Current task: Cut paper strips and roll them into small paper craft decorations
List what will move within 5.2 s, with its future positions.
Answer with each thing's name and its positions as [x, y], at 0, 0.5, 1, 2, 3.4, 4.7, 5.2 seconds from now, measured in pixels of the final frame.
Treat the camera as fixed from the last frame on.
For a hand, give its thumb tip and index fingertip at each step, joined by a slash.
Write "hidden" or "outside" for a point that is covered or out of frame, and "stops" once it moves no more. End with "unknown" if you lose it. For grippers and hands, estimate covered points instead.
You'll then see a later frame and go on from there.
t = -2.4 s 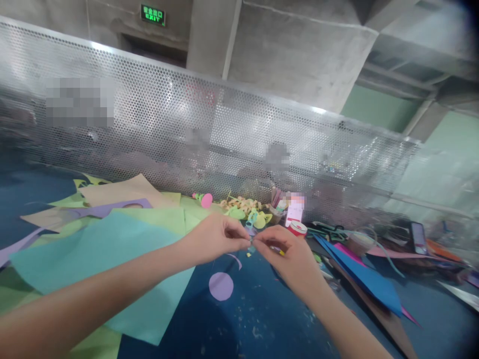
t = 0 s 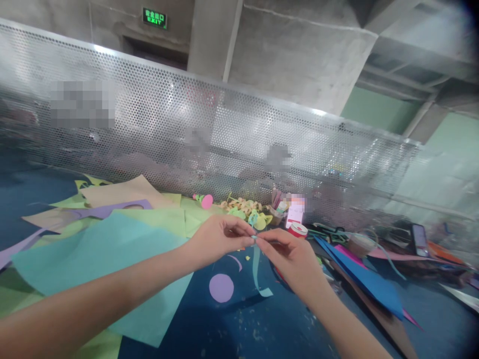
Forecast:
light teal paper strip: [256, 259] [258, 254] [258, 248] [256, 239] [248, 256] [246, 258] [240, 264]
left hand: [254, 241]/[254, 237] [255, 238]/[257, 235] [257, 247]/[259, 247] [257, 237]/[256, 236] [253, 233]/[248, 238] [253, 232]/[249, 235] [255, 237]/[253, 240]
right hand: [259, 241]/[255, 241] [267, 232]/[257, 238] [263, 239]/[261, 249] [265, 240]/[262, 238] [262, 240]/[261, 233] [257, 243]/[250, 240] [258, 245]/[258, 246]

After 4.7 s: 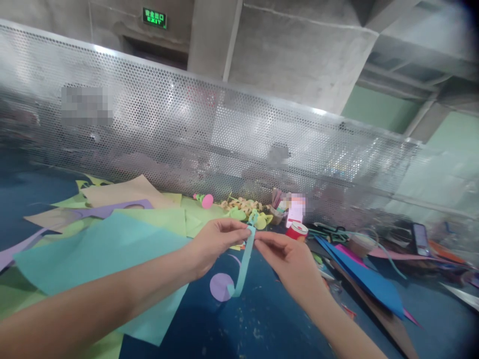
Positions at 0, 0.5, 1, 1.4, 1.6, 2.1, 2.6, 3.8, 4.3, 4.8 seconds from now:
light teal paper strip: [246, 257] [241, 263] [234, 255] [273, 251] [269, 251] [289, 237] [278, 252] [236, 231] [249, 243] [254, 233]
left hand: [253, 232]/[250, 235] [255, 236]/[253, 239] [257, 238]/[257, 241] [258, 241]/[258, 238] [256, 239]/[256, 239] [257, 239]/[256, 239] [252, 237]/[256, 240] [259, 242]/[259, 240] [260, 241]/[260, 241] [254, 241]/[260, 239]
right hand: [257, 242]/[251, 240] [258, 244]/[258, 245] [258, 240]/[261, 246] [259, 238]/[258, 239] [258, 237]/[256, 240] [263, 231]/[260, 241] [262, 238]/[260, 235] [266, 238]/[263, 234] [269, 243]/[262, 239] [264, 238]/[260, 234]

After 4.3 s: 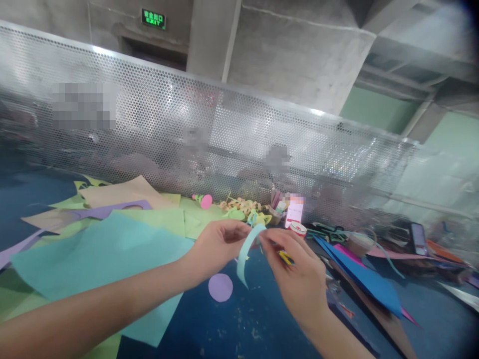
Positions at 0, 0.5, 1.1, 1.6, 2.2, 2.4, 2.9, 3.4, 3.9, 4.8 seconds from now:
light teal paper strip: [247, 243] [252, 234] [250, 253] [248, 254] [277, 259] [242, 256] [279, 256] [243, 251] [255, 214] [246, 255]
left hand: [258, 241]/[258, 241] [253, 241]/[258, 240] [254, 244]/[252, 240] [251, 232]/[246, 237] [254, 239]/[255, 238] [255, 242]/[255, 241] [254, 246]/[252, 244] [258, 246]/[255, 245] [253, 243]/[253, 246] [254, 239]/[251, 243]
right hand: [267, 243]/[260, 239] [262, 238]/[258, 234] [260, 243]/[258, 242] [257, 247]/[253, 236] [259, 241]/[265, 233] [258, 240]/[259, 234] [254, 239]/[257, 245] [265, 241]/[264, 243] [259, 241]/[257, 239] [259, 240]/[259, 236]

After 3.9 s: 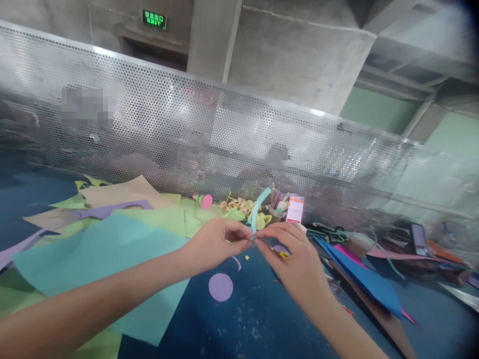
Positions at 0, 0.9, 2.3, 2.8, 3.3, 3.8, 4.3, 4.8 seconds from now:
light teal paper strip: [255, 213] [245, 254] [241, 259] [241, 236] [251, 228] [261, 219] [262, 216] [253, 233]
left hand: [253, 243]/[253, 245] [254, 238]/[250, 243] [253, 233]/[248, 235] [255, 236]/[252, 236] [253, 238]/[250, 241] [254, 243]/[251, 239] stops

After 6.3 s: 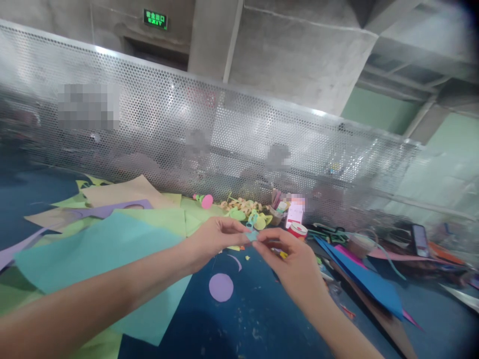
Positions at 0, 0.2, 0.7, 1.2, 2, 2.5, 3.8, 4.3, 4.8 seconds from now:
left hand: [253, 238]/[250, 236] [255, 240]/[252, 240] [255, 241]/[253, 238] [251, 240]/[250, 241] [248, 243]/[249, 243] [255, 242]/[254, 242] [254, 232]/[251, 237] [257, 239]/[255, 234] [257, 237]/[260, 236]
right hand: [258, 243]/[259, 241] [260, 241]/[267, 234] [259, 239]/[261, 239] [261, 242]/[255, 235] [260, 243]/[257, 241] [263, 242]/[260, 241] [259, 246]/[256, 243] [263, 237]/[265, 228] [266, 240]/[264, 238]

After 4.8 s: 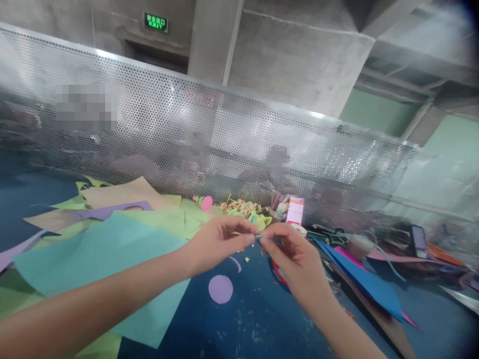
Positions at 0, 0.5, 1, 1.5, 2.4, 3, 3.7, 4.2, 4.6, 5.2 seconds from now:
light teal paper strip: [259, 236] [262, 240] [260, 238] [258, 235] [255, 236] [251, 236] [249, 241] [240, 230] [229, 213] [232, 209]
red-handled scissors: [278, 273] [278, 273] [278, 273] [278, 273] [278, 273] [278, 273] [278, 273] [282, 263] [280, 258] [250, 257]
left hand: [256, 239]/[259, 238] [259, 243]/[257, 237] [259, 243]/[259, 234] [257, 240]/[263, 230] [256, 238]/[259, 251] [252, 231]/[255, 247] [250, 238]/[250, 239] [240, 224]/[238, 222] [226, 210]/[223, 210] [230, 211]/[226, 211]
right hand: [265, 241]/[263, 240] [265, 245]/[262, 232] [264, 244]/[259, 228] [264, 243]/[264, 232] [259, 245]/[258, 235] [262, 236]/[263, 233] [272, 248]/[269, 249] [288, 269]/[291, 268] [271, 260]/[274, 251] [248, 257]/[248, 262]

